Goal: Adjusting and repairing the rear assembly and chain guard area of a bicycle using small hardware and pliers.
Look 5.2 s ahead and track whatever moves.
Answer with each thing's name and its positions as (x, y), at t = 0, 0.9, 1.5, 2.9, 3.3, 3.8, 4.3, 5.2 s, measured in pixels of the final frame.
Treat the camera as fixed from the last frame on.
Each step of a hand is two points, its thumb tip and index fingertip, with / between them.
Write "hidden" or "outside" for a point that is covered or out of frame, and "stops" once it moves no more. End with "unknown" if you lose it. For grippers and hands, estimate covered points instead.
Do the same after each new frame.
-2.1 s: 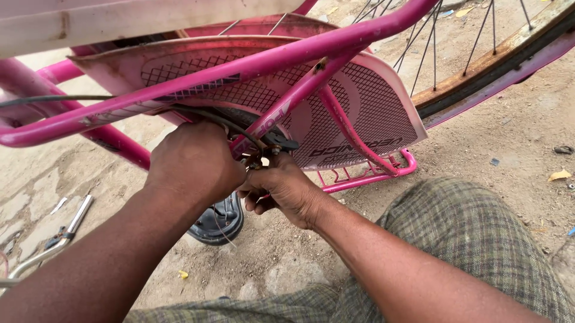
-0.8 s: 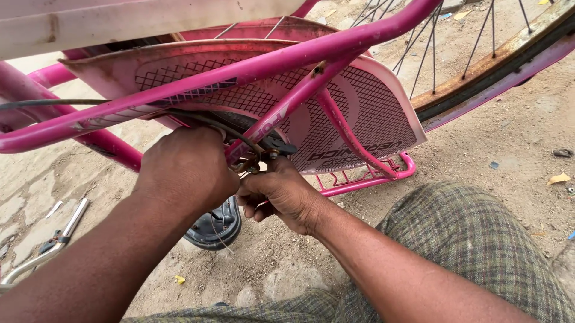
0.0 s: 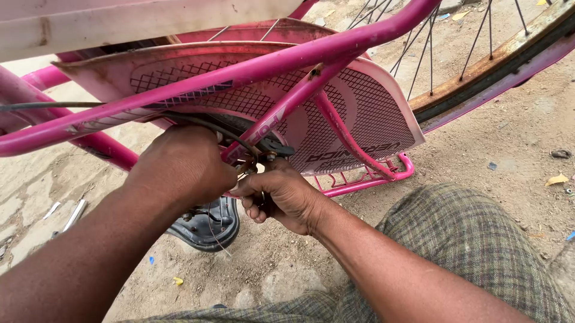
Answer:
left hand: (231, 176)/(210, 160) (226, 171)/(207, 159) (241, 173)/(219, 165) (226, 182)/(202, 161) (215, 187)/(202, 164) (214, 191)/(197, 171) (212, 186)/(200, 167) (211, 184)/(199, 163)
right hand: (240, 188)/(243, 193) (240, 184)/(242, 187) (239, 187)/(241, 194) (232, 195)/(234, 191) (229, 196)/(233, 197) (225, 197)/(231, 185) (228, 193)/(233, 195) (227, 194)/(226, 179)

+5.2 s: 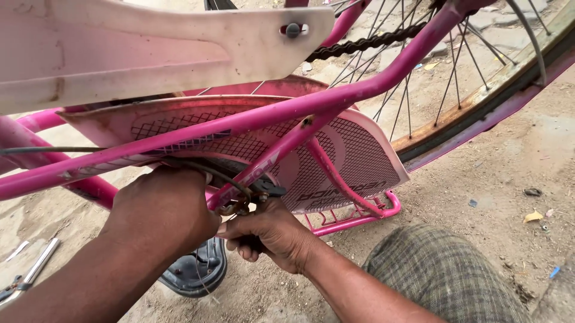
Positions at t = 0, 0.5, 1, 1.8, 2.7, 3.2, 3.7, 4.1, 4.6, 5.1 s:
left hand: (207, 219)/(195, 199) (210, 229)/(195, 206) (210, 228)/(196, 207) (212, 226)/(198, 207) (212, 204)/(198, 165) (216, 219)/(194, 194) (220, 215)/(203, 188) (226, 210)/(211, 187) (230, 215)/(205, 192) (214, 216)/(198, 196)
right hand: (223, 230)/(222, 214) (224, 231)/(218, 214) (227, 230)/(227, 217) (228, 232)/(227, 226) (231, 228)/(230, 231) (229, 228)/(227, 219) (230, 226)/(232, 225) (231, 225)/(230, 230) stops

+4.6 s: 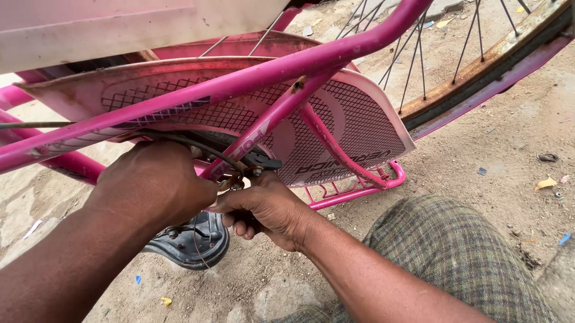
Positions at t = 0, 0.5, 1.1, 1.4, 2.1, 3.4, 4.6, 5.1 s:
left hand: (219, 192)/(193, 167) (202, 193)/(185, 172) (200, 193)/(182, 171) (218, 189)/(204, 178) (208, 190)/(200, 167) (216, 192)/(198, 178) (210, 190)/(186, 175) (221, 183)/(203, 178)
right hand: (214, 205)/(223, 208) (217, 203)/(224, 207) (210, 213)/(215, 196) (207, 212)/(213, 205) (206, 213)/(213, 201) (207, 211)/(214, 208) (204, 221)/(215, 202) (215, 208)/(220, 212)

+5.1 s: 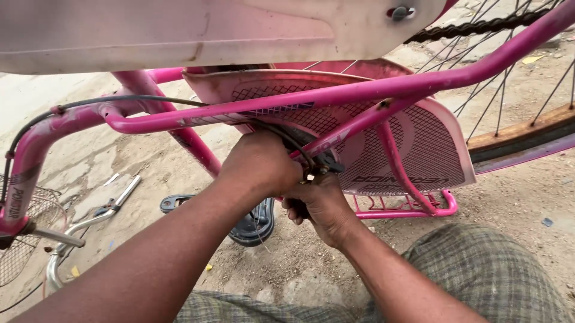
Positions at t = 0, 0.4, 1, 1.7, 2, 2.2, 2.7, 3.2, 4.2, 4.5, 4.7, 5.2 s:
left hand: (293, 168)/(277, 162) (292, 178)/(271, 159) (291, 177)/(272, 161) (289, 169)/(284, 161) (294, 166)/(280, 152) (289, 169)/(283, 161) (297, 173)/(287, 155) (291, 168)/(290, 149) (278, 149)/(277, 151) (280, 152)/(282, 154) (280, 151)/(281, 150) (278, 156)/(281, 153)
right hand: (284, 189)/(287, 193) (284, 191)/(281, 194) (292, 183)/(293, 199) (308, 174)/(297, 177) (305, 172)/(292, 176) (304, 173)/(295, 175) (303, 177)/(295, 172) (305, 175)/(297, 172) (313, 159)/(304, 169) (317, 156)/(303, 164) (321, 152)/(321, 171) (318, 157)/(301, 164)

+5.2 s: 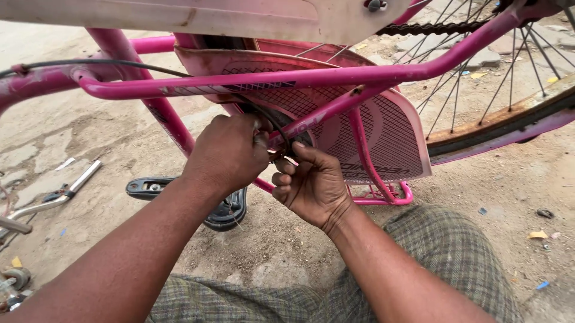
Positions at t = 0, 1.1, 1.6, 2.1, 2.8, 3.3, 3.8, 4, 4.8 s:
left hand: (261, 139)/(263, 137) (121, 272)/(114, 251) (143, 274)/(129, 262) (149, 289)/(133, 279) (152, 291)/(137, 281) (150, 291)/(135, 282) (153, 290)/(138, 285) (156, 294)/(140, 285) (257, 258)/(251, 259)
right hand: (299, 143)/(282, 149) (431, 163)/(441, 159) (425, 162)/(431, 159) (434, 162)/(439, 155) (441, 165)/(438, 164) (444, 165)/(441, 177) (444, 160)/(438, 176) (442, 162)/(441, 179) (383, 206)/(383, 215)

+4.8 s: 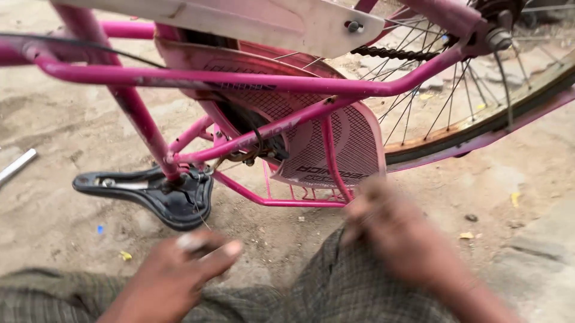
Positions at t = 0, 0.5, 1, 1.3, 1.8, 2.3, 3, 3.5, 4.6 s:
right hand: (359, 203)/(359, 212) (295, 290)/(305, 288) (292, 287)/(292, 281) (297, 291)/(299, 289) (292, 313)/(289, 298) (274, 304)/(281, 294) (278, 301)/(278, 289) (277, 299)/(279, 282) (282, 296)/(280, 286)

